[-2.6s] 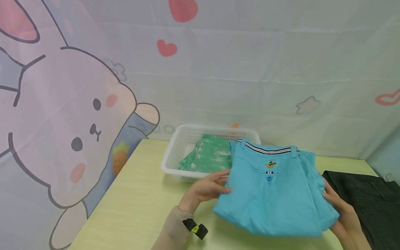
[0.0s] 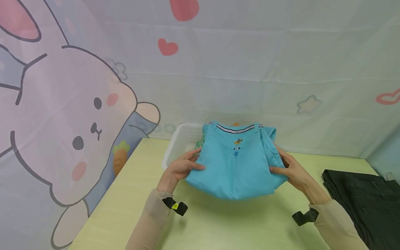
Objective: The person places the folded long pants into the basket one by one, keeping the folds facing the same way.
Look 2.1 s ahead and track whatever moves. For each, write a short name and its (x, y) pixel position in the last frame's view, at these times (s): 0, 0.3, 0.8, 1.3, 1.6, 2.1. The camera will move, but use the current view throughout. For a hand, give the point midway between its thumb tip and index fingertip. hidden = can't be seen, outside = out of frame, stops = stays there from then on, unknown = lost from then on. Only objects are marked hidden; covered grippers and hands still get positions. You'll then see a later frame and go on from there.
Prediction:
folded light blue pants: (236, 162) (235, 159) (233, 157) (231, 156) (230, 156) (227, 154)
right hand: (264, 153) (260, 151) (259, 150) (258, 152) (258, 151) (254, 149)

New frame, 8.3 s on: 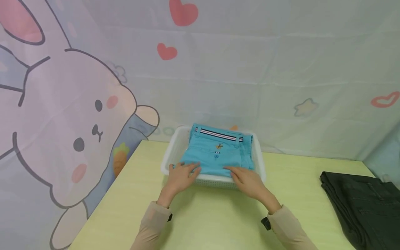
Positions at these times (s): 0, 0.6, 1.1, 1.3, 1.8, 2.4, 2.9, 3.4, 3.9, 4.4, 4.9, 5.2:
left hand: (199, 163) (198, 163) (200, 163) (203, 164) (207, 168) (212, 171) (217, 175) (220, 177) (227, 182) (232, 186) (237, 189) (241, 192)
right hand: (224, 167) (226, 169) (234, 172) (236, 174) (242, 179) (249, 185) (260, 192) (268, 197) (274, 199) (280, 200) (287, 201) (292, 202)

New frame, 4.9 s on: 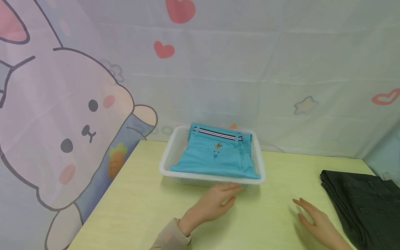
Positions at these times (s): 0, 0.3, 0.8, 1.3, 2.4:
left hand: (236, 189) (240, 193) (244, 196) (247, 197) (259, 201)
right hand: (288, 201) (292, 202) (301, 201) (310, 200) (341, 196)

